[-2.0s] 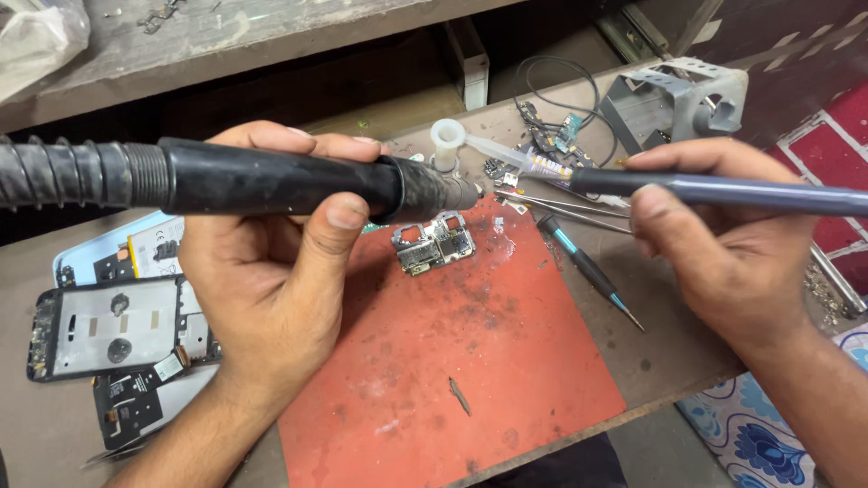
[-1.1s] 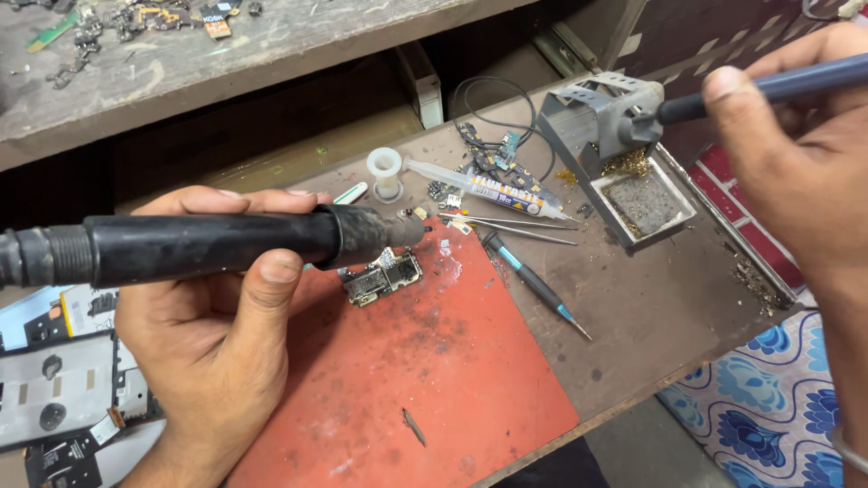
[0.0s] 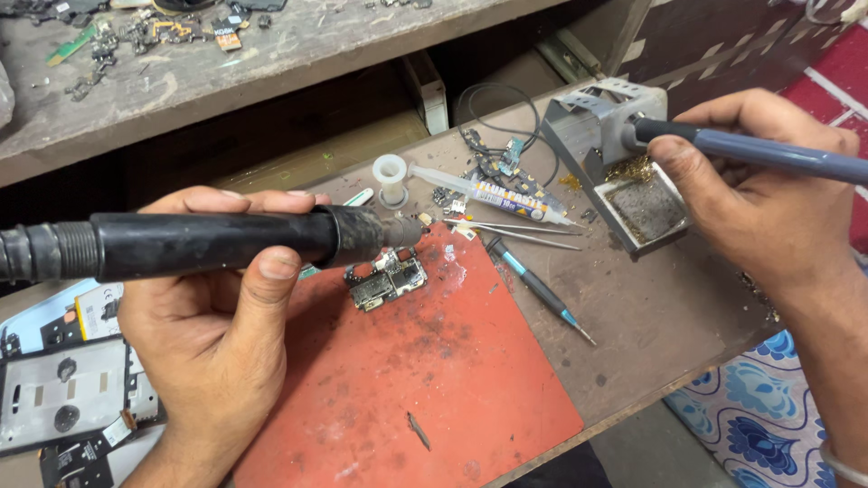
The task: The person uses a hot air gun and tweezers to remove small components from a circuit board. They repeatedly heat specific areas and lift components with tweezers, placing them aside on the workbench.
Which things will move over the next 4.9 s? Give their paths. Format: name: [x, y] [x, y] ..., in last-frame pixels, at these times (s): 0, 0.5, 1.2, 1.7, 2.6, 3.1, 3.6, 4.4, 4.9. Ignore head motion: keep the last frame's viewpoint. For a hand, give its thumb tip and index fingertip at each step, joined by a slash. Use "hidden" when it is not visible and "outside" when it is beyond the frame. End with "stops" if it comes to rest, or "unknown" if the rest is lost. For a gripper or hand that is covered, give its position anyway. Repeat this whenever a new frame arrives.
black hot air gun: [244, 241] [246, 240] [228, 239] [194, 236] [175, 254] [194, 258] [198, 256] [225, 265] [189, 261]
blue-handled soldering iron: [753, 149] [751, 137] [691, 154] stops
metal tweezers: [515, 230] [515, 230] [506, 228] [541, 176] [558, 183] [547, 192] [560, 174] [545, 166] [542, 173]
left hand: [287, 247]/[238, 213] [293, 244]/[248, 208] [273, 246]/[222, 210] [249, 245]/[194, 207] [228, 258]/[172, 228] [234, 266]/[184, 217] [242, 265]/[193, 228] [268, 279]/[219, 237] [240, 278]/[191, 229]
right hand: [657, 137]/[682, 124] [661, 141]/[678, 117] [526, 237]/[536, 222] [554, 196]/[570, 179] [497, 209]/[530, 169] [488, 214]/[516, 177] [502, 198]/[525, 174] [500, 194]/[512, 164] [503, 193]/[514, 181]

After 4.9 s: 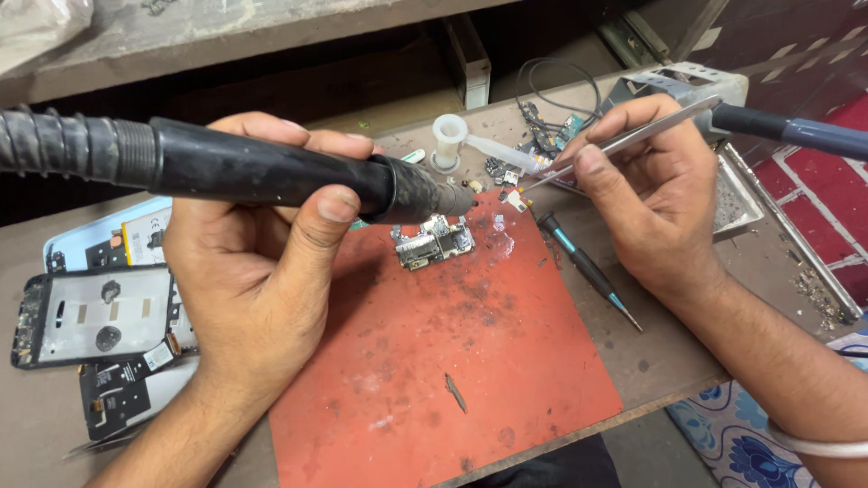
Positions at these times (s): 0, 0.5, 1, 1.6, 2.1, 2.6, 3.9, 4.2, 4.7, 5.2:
metal tweezers: [624, 141] [632, 135] [648, 118] [653, 122] [624, 154] [602, 186] [592, 174] [590, 180] [589, 168] [588, 172]
left hand: [339, 198]/[293, 144] [337, 182]/[288, 139] [340, 182]/[291, 140] [330, 187]/[277, 134] [348, 189]/[302, 143] [342, 192]/[296, 140] [335, 186]/[289, 134] [339, 184]/[294, 139] stops
right hand: [587, 154]/[599, 144] [597, 147]/[603, 141] [611, 145]/[632, 102] [610, 135]/[621, 129] [588, 167]/[591, 154] [556, 202]/[561, 193] [567, 197]/[585, 144] [561, 203]/[568, 175] stops

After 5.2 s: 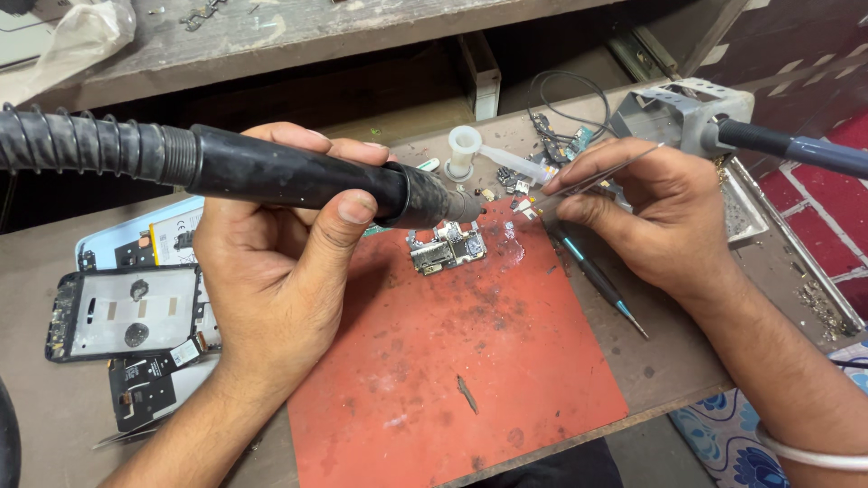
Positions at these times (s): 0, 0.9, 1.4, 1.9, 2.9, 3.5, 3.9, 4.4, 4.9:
metal tweezers: [594, 180] [604, 166] [594, 182] [592, 179] [581, 177] [599, 155] [590, 184] [599, 189] [586, 190]
right hand: [566, 206]/[570, 182] [579, 194]/[587, 165] [569, 204]/[576, 177] [566, 202]/[577, 179] [563, 202]/[568, 172] [578, 178]/[582, 144] [571, 214]/[575, 184] [580, 214]/[577, 186] [571, 213]/[568, 186]

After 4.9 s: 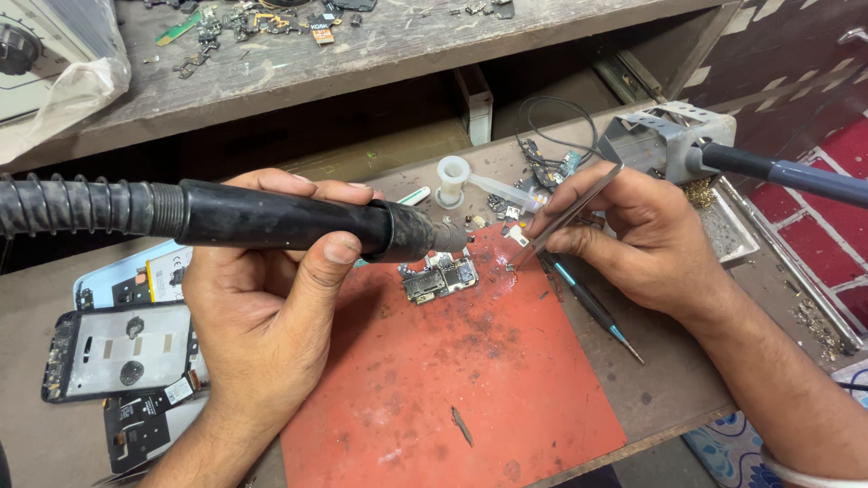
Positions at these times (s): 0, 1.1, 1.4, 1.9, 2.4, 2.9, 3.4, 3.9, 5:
metal tweezers: [570, 213] [576, 194] [581, 212] [573, 219] [578, 211] [560, 198] [564, 187] [602, 167] [599, 226]
right hand: [557, 235]/[552, 210] [559, 222]/[563, 189] [556, 244]/[567, 214] [547, 249]/[559, 224] [555, 239]/[565, 214] [548, 224]/[551, 193] [550, 213]/[555, 183] [584, 182]/[599, 158] [573, 251]/[579, 221]

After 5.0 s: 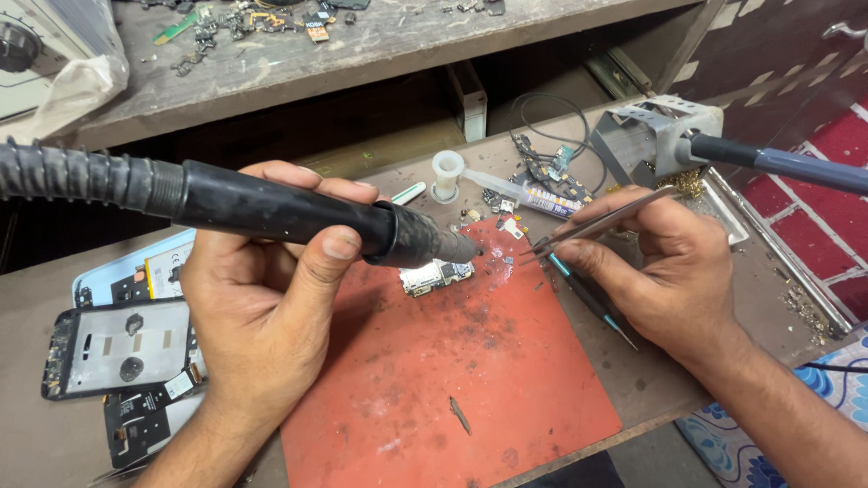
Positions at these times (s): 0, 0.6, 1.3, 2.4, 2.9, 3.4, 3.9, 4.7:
black hot air gun: [312, 218] [305, 222] [255, 227] stops
metal tweezers: [597, 224] [605, 225] [596, 230] [586, 235] [591, 224] [547, 183] [533, 188] [517, 199]
tiny square chip: [509, 260] [509, 260] [509, 260] [504, 262] [506, 253] [467, 234] [463, 238] [454, 251]
left hand: [345, 231]/[310, 192] [343, 233]/[303, 183] [296, 236]/[255, 200] [292, 238]/[255, 198] [293, 237]/[255, 195] [289, 233]/[252, 196] [288, 231]/[244, 188] [296, 233]/[255, 201]
right hand: [571, 248]/[576, 218] [572, 244]/[575, 217] [572, 248]/[573, 221] [561, 251]/[558, 236] [571, 242]/[570, 219] [526, 208]/[524, 190] [518, 212]/[511, 192] [504, 220]/[512, 196]

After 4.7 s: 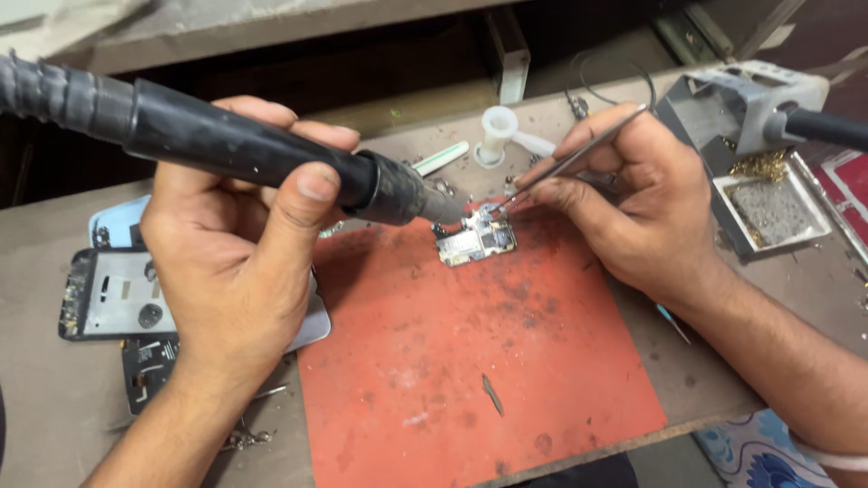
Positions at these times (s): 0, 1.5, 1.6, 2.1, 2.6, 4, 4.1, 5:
metal tweezers: [572, 157] [561, 162] [560, 161] [559, 161] [565, 159] [691, 191] [717, 176] [588, 165]
right hand: [554, 181]/[567, 153] [542, 190]/[556, 156] [541, 189]/[556, 154] [540, 190]/[554, 155] [549, 185]/[561, 152] [678, 198]/[657, 194] [698, 185]/[678, 185] [564, 179]/[558, 165]

